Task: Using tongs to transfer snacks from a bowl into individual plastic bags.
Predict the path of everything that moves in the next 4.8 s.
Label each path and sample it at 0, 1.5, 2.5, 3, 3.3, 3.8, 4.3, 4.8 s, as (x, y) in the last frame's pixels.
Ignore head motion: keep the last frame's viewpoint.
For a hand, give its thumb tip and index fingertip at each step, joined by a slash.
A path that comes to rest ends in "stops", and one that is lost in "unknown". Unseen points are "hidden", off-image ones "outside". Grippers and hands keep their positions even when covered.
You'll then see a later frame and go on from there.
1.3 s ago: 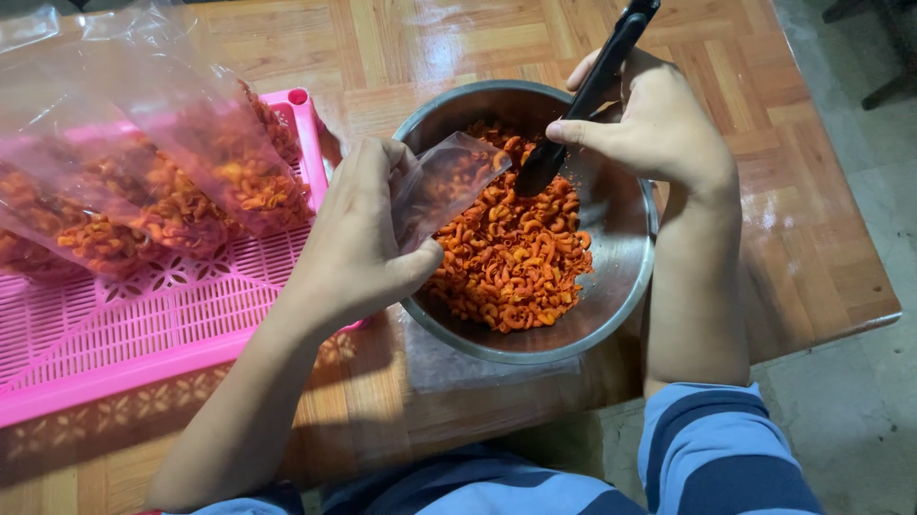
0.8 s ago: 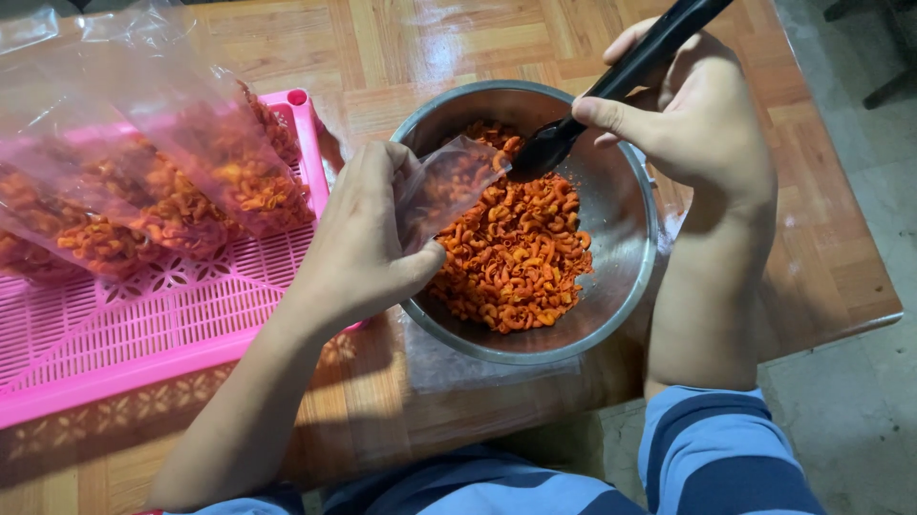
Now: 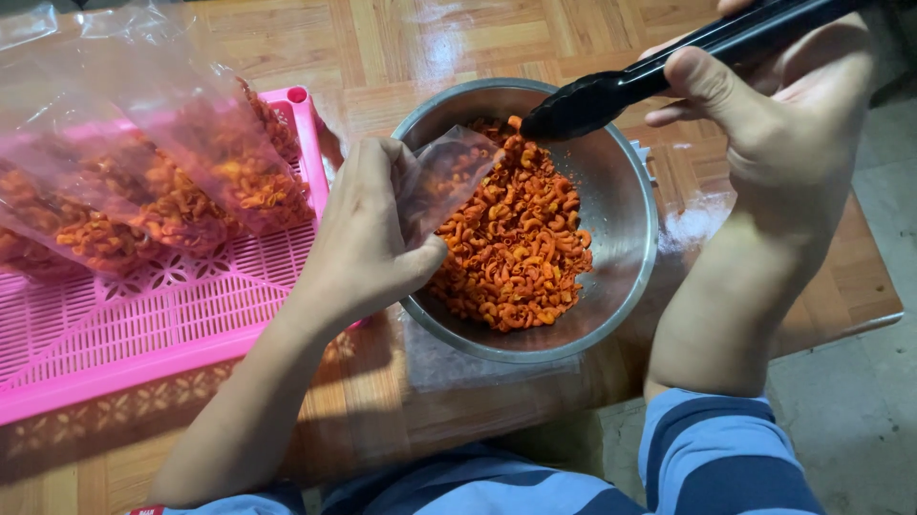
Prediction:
black kitchen tongs: (698, 54) (751, 97) (567, 118) (566, 116) (570, 115) (633, 74) (653, 67) (677, 59)
clear plastic snack bag: (438, 189) (462, 197) (444, 205) (446, 204) (446, 203) (436, 188) stops
left hand: (426, 240)/(406, 189) (448, 237)/(414, 184) (442, 258)/(413, 191) (440, 258)/(413, 192) (438, 256)/(408, 197) (428, 252)/(398, 176) (423, 249)/(392, 177) (423, 243)/(394, 185)
right hand: (672, 47)/(719, 31) (821, 98)/(869, 17) (526, 172)/(540, 115) (533, 168)/(543, 118) (536, 164)/(549, 120) (580, 114)/(611, 66) (586, 109)/(626, 56) (612, 87)/(664, 35)

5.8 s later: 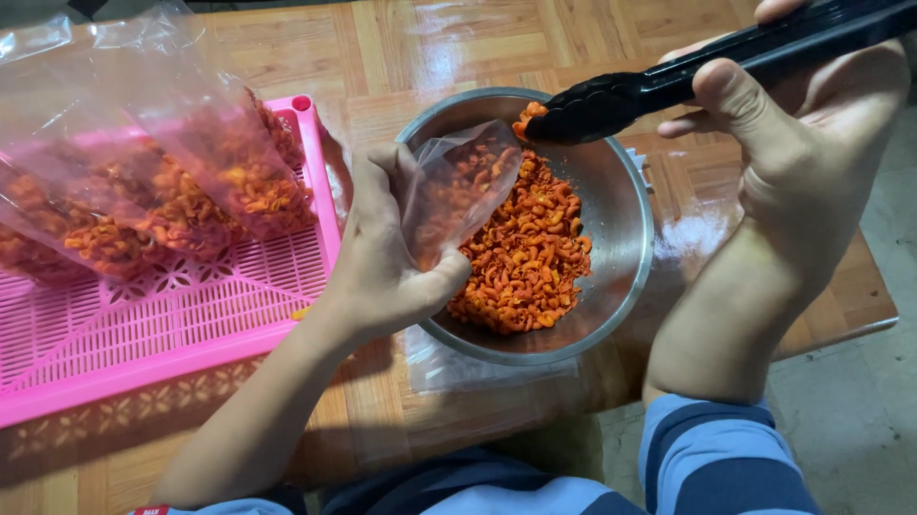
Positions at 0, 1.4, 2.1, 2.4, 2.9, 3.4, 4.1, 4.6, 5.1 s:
black kitchen tongs: (724, 66) (744, 111) (741, 122) (675, 77) (572, 101) (563, 114) (662, 72) (700, 67) (722, 85)
clear plastic snack bag: (454, 193) (470, 205) (472, 207) (468, 206) (467, 203) (467, 203) (447, 192) (453, 197) (461, 200)
left hand: (451, 249)/(416, 189) (458, 256)/(429, 190) (457, 251)/(421, 202) (453, 256)/(410, 206) (453, 256)/(413, 202) (452, 255)/(414, 205) (433, 253)/(400, 184) (440, 257)/(409, 189) (449, 259)/(418, 187)
right hand: (703, 59)/(761, 24) (809, 95)/(853, 35) (835, 122)/(871, 34) (603, 123)/(646, 50) (533, 165)/(547, 115) (527, 172)/(539, 135) (616, 88)/(658, 45) (684, 60)/(731, 26) (726, 81)/(780, 35)

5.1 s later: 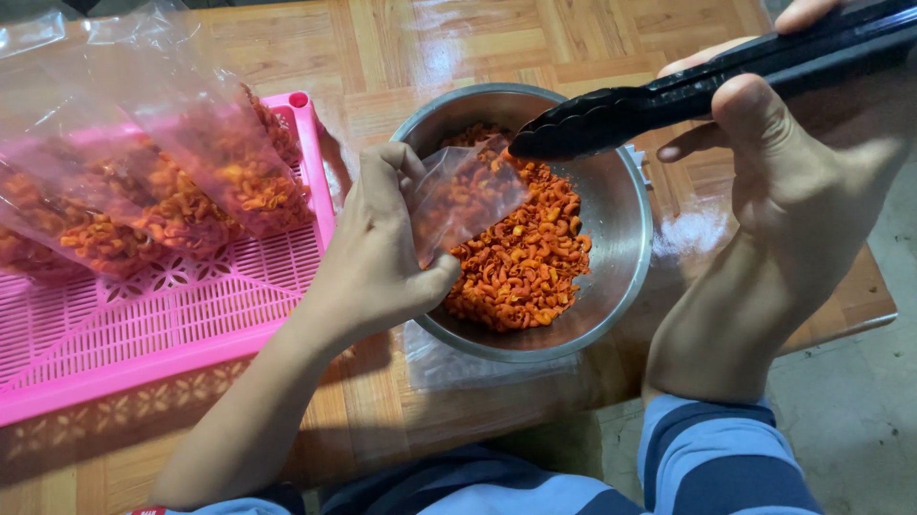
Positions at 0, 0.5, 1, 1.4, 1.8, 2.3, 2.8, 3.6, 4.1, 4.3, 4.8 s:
black kitchen tongs: (721, 80) (711, 97) (697, 114) (677, 125) (676, 123) (714, 115) (680, 68) (582, 86) (573, 97) (576, 95) (586, 88)
clear plastic snack bag: (458, 197) (465, 205) (472, 211) (474, 212) (470, 207) (460, 200) (454, 183) stops
left hand: (446, 257)/(415, 184) (450, 259)/(424, 189) (460, 262)/(432, 191) (453, 260)/(431, 192) (451, 256)/(429, 189) (450, 251)/(419, 185) (437, 242)/(399, 182) stops
right hand: (725, 76)/(780, 29) (679, 115)/(743, 49) (636, 155)/(695, 83) (582, 192)/(638, 111) (581, 190)/(639, 106) (738, 137)/(794, 38) (634, 111)/(680, 24) (537, 134)/(560, 76) (537, 139)/(557, 94) (539, 136)/(562, 98) (545, 127)/(568, 92)

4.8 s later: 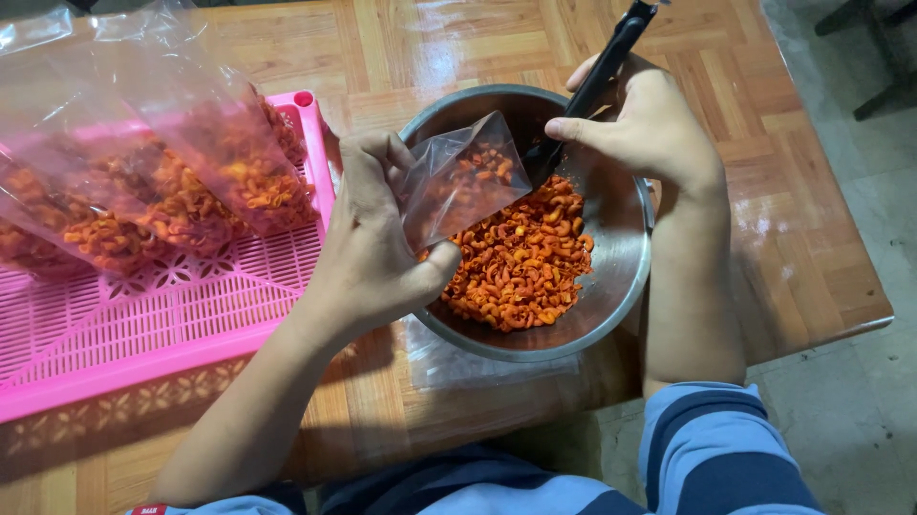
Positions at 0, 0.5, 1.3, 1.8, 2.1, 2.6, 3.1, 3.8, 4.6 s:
black kitchen tongs: (592, 89) (672, 70) (709, 125) (731, 129) (761, 141) (640, 265) (724, 259) (753, 233) (810, 185)
clear plastic snack bag: (457, 182) (456, 186) (481, 209) (469, 188) (462, 179) (480, 203) (497, 218) (538, 193) (439, 100)
left hand: (440, 237)/(407, 180) (444, 244)/(411, 177) (455, 257)/(442, 191) (441, 240)/(416, 182) (439, 232)/(407, 176) (457, 245)/(434, 190) (494, 290)/(481, 184) (473, 250)/(480, 232) (331, 115)/(370, 118)
right hand: (551, 127)/(574, 93) (652, 64)/(694, 30) (630, 177)/(698, 93) (751, 154)/(840, 47) (686, 199)/(778, 94) (571, 327)/(556, 247) (593, 323)/(635, 229) (632, 273)/(706, 197) (716, 249)/(824, 125)

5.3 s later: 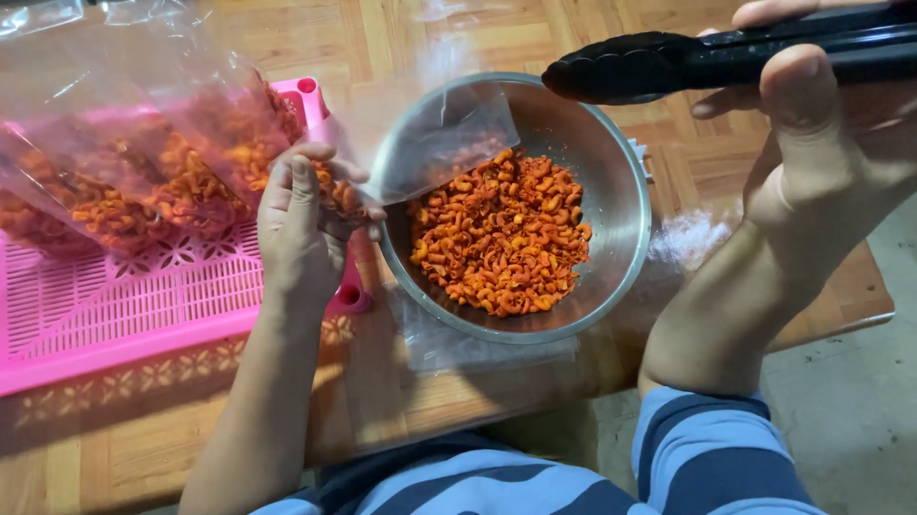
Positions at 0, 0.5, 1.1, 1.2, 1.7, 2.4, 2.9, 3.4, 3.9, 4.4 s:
black kitchen tongs: (745, 57) (683, 66) (708, 69) (704, 110) (661, 116) (551, 162) (589, 168) (595, 223) (586, 262) (586, 262)
clear plastic snack bag: (405, 146) (411, 152) (382, 145) (381, 142) (380, 143) (381, 144) (373, 143) (370, 150) (397, 182) (372, 174)
left hand: (303, 165)/(329, 158) (316, 173)/(338, 163) (298, 164)/(312, 157) (295, 166)/(307, 157) (293, 158)/(312, 157) (295, 160)/(313, 155) (291, 161)/(308, 155) (292, 166)/(308, 163) (322, 190)/(341, 187) (301, 180)/(331, 185)
right hand: (788, 57)/(778, 21) (671, 86)/(743, 21) (809, 68)/(771, 47) (764, 110)/(807, 78) (584, 201)/(614, 76) (523, 184)/(525, 131) (607, 180)/(621, 136) (651, 221)/(677, 194) (717, 253)/(718, 245) (617, 344)/(667, 328)

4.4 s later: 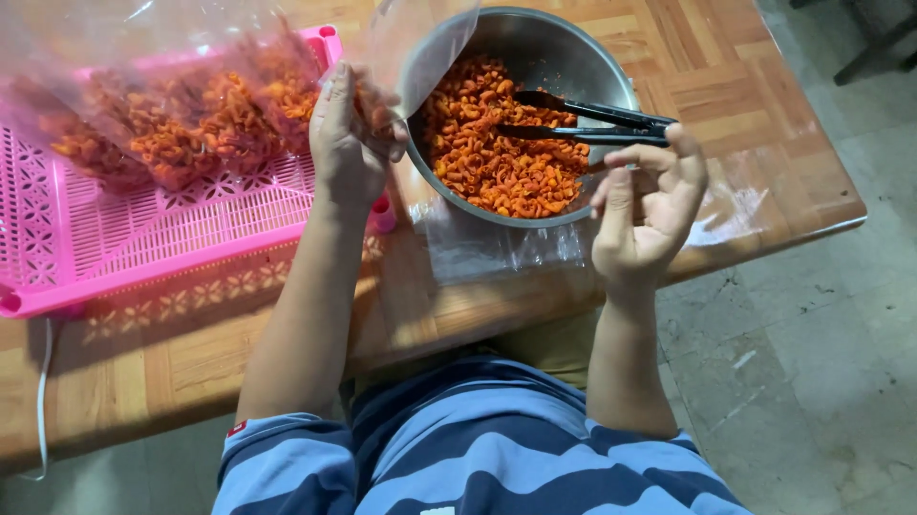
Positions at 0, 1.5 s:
right hand: (623, 172)/(663, 136) (585, 188)/(588, 172)

